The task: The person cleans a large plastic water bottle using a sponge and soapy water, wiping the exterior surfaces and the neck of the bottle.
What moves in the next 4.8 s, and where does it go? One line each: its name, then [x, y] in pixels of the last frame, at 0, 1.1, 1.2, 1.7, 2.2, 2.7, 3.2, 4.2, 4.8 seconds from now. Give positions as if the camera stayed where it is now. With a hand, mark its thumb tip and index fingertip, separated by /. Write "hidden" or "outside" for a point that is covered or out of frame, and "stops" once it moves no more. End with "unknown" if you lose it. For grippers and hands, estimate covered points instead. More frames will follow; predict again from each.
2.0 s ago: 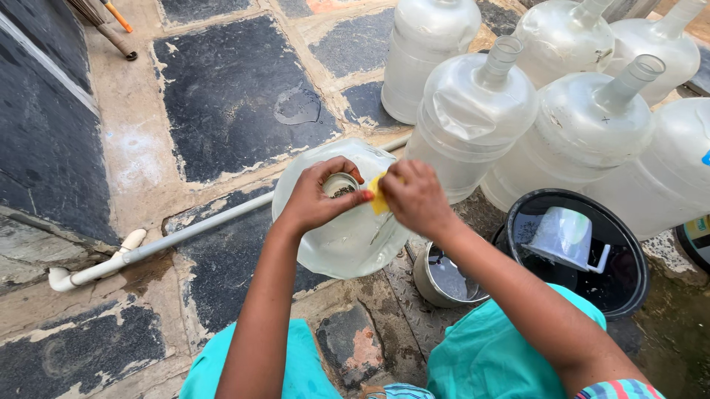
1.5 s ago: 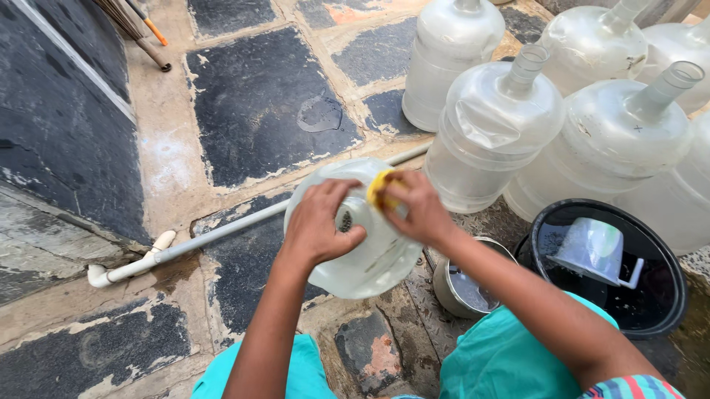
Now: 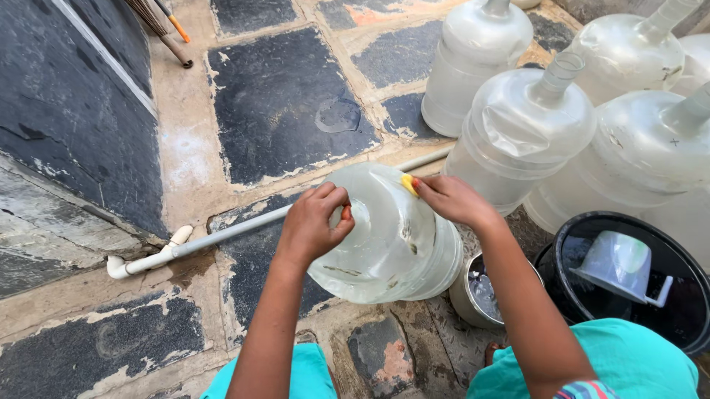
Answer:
large clear plastic water bottle: [383, 235] [373, 233] [373, 233] [370, 228] [368, 224] [368, 222] [366, 226] [353, 238] [320, 252]
yellow sponge: [409, 184] [411, 230] [414, 218] [368, 212] [400, 251] [431, 218] [420, 219] [371, 199] [404, 237]
left hand: [346, 212]/[342, 208] [330, 208]/[324, 207] [332, 210]/[327, 208] [329, 203]/[324, 200] [324, 196]/[319, 193] [317, 203]/[311, 178] [304, 198]/[302, 197] [276, 204]/[266, 206] [230, 225]/[220, 224]
right hand: [414, 187]/[413, 181] [398, 252]/[409, 234] [395, 239]/[414, 214] [333, 275]/[340, 222] [371, 292]/[397, 246] [430, 242]/[452, 205] [421, 233]/[426, 209] [375, 232]/[367, 198] [394, 245]/[401, 226]

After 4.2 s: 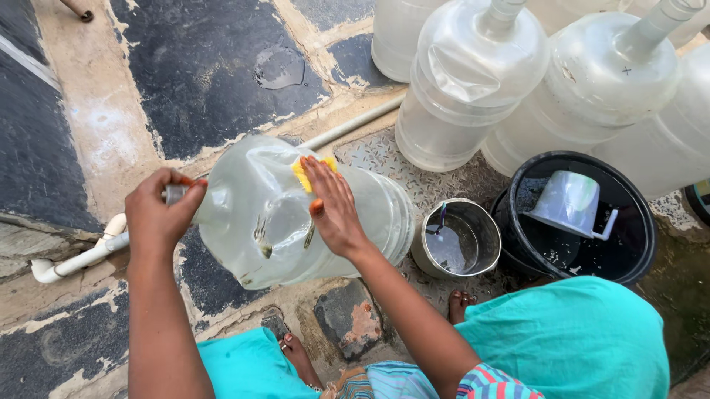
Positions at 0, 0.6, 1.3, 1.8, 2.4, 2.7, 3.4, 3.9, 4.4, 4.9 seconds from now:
large clear plastic water bottle: [302, 214] [271, 231] [263, 218] [264, 221] [268, 221] [270, 218] [277, 211] [277, 205] [280, 202] [274, 198]
yellow sponge: [313, 171] [362, 203] [354, 191] [396, 213] [313, 214] [377, 202] [329, 171] [311, 206] [242, 259] [296, 172]
left hand: [203, 189]/[193, 193] [156, 218]/[145, 219] [176, 199]/[161, 202] [166, 211]/[149, 216] [154, 206]/[146, 221] [172, 206]/[136, 208] [199, 203]/[168, 196] [209, 193]/[171, 190] [225, 179]/[193, 179] [232, 167]/[199, 165]
right hand: [319, 209]/[311, 168] [351, 214]/[358, 191] [360, 208]/[356, 179] [414, 199]/[375, 207] [323, 251]/[318, 212] [363, 209]/[378, 192] [339, 180]/[333, 158] [298, 250]/[315, 187] [236, 335]/[225, 273] [287, 225]/[307, 157]

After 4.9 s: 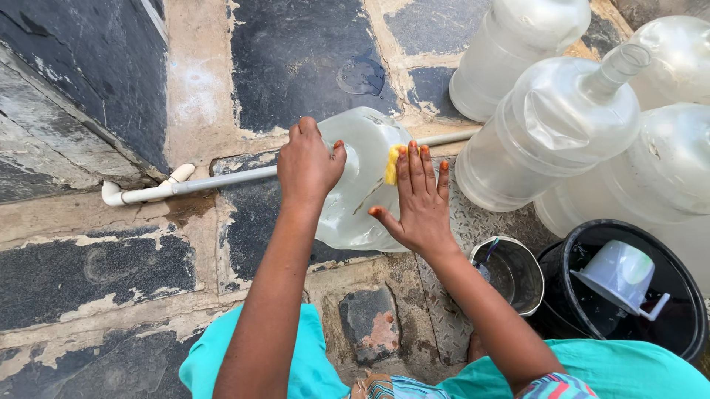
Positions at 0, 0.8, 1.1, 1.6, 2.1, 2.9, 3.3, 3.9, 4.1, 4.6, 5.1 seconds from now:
large clear plastic water bottle: [366, 183] [367, 180] [371, 181] [369, 180] [374, 182] [366, 186] [364, 194] [361, 193] [358, 196] [355, 196] [351, 199]
yellow sponge: [395, 165] [394, 206] [345, 241] [388, 181] [393, 221] [403, 202] [401, 197] [426, 197] [417, 197] [442, 233] [408, 198]
left hand: [339, 145]/[312, 135] [336, 137]/[310, 131] [336, 135]/[314, 131] [337, 135]/[313, 127] [331, 140]/[308, 135] [308, 155]/[288, 149] [296, 168]/[278, 156] [297, 167]/[279, 157] [288, 168]/[270, 157] [276, 160]/[262, 155] [269, 161]/[249, 159]
right hand: [372, 210]/[407, 155] [392, 221]/[399, 201] [352, 252]/[342, 241] [386, 187]/[390, 188] [396, 226]/[397, 218] [400, 230]/[414, 195] [411, 231]/[410, 190] [431, 218]/[428, 189] [423, 218]/[417, 185] [467, 213]/[427, 214] [402, 228]/[410, 193]

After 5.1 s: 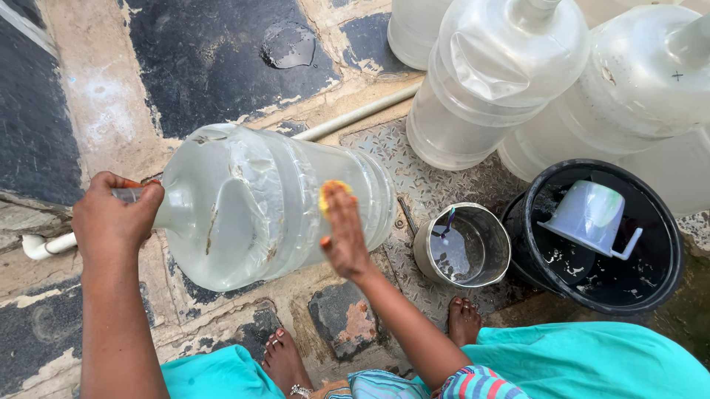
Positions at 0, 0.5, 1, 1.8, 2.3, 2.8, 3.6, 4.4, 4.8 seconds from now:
large clear plastic water bottle: [275, 206] [275, 210] [277, 200] [276, 198] [267, 190] [270, 184] [273, 193] [272, 181] [270, 184]
yellow sponge: [332, 196] [333, 201] [334, 205] [328, 170] [300, 221] [275, 221] [327, 204] [371, 185] [375, 183]
left hand: [155, 192]/[133, 193] [158, 193]/[132, 194] [163, 184]/[134, 190] [202, 174]/[180, 169] [213, 171]/[179, 160] [218, 160]/[182, 155] [203, 176]/[178, 168] [194, 175]/[171, 165] [188, 182]/[165, 172]
right hand: [328, 234]/[336, 189] [405, 176]/[403, 180] [321, 232]/[339, 189] [333, 194]/[331, 151] [290, 262]/[310, 204] [252, 275]/[251, 221] [320, 227]/[318, 201] [376, 193]/[370, 172] [372, 184]/[383, 161]

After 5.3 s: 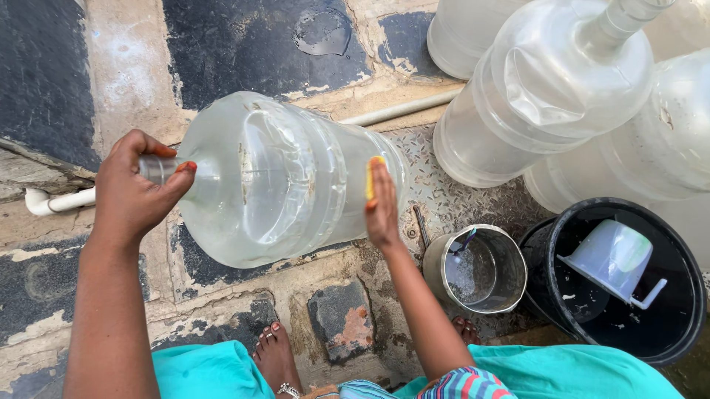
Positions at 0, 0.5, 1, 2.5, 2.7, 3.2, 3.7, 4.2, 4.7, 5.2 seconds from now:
large clear plastic water bottle: [288, 181] [290, 184] [286, 201] [292, 198] [292, 200] [296, 197] [301, 197] [307, 200] stops
yellow sponge: [374, 177] [409, 205] [344, 170] [353, 194] [363, 197] [331, 189] [329, 178] [310, 188] [314, 235] [300, 258]
left hand: [192, 170]/[168, 161] [175, 164]/[157, 158] [167, 170]/[147, 169] [173, 164]/[147, 168] [179, 169]/[151, 170] [194, 164]/[166, 160] [204, 161]/[179, 158] [215, 161]/[192, 159] [217, 156]/[197, 157] [231, 152]/[211, 150]
right hand: [374, 196]/[376, 159] [439, 183]/[389, 183] [334, 227]/[338, 174] [376, 219]/[356, 183] [367, 206]/[369, 186] [339, 204]/[331, 182] [332, 197]/[324, 173] [315, 193]/[314, 188] [308, 246]/[311, 237] [286, 275]/[284, 265]

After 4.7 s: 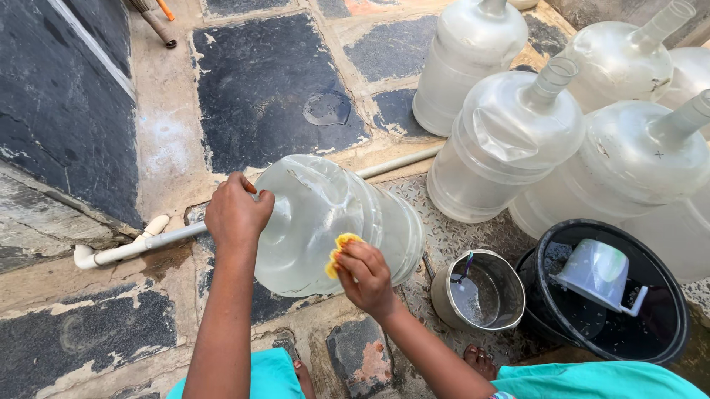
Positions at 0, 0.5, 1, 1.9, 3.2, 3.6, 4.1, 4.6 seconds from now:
large clear plastic water bottle: [336, 227] [338, 226] [343, 222] [342, 222] [340, 224] [341, 227] [334, 228] [322, 233]
yellow sponge: [342, 253] [331, 272] [298, 245] [359, 270] [391, 224] [407, 207] [377, 224] [423, 257]
left hand: [265, 195]/[250, 197] [277, 191]/[262, 190] [294, 189]/[279, 185] [282, 191]/[269, 188] [276, 198]/[262, 192] [272, 204]/[263, 198] [256, 200]/[244, 196] [229, 209]/[222, 210]
right hand: [337, 262]/[339, 255] [320, 288]/[319, 279] [286, 281]/[285, 240] [352, 287]/[344, 278] [397, 233]/[396, 206] [417, 203]/[403, 197] [369, 254]/[376, 207] [450, 236]/[409, 236]

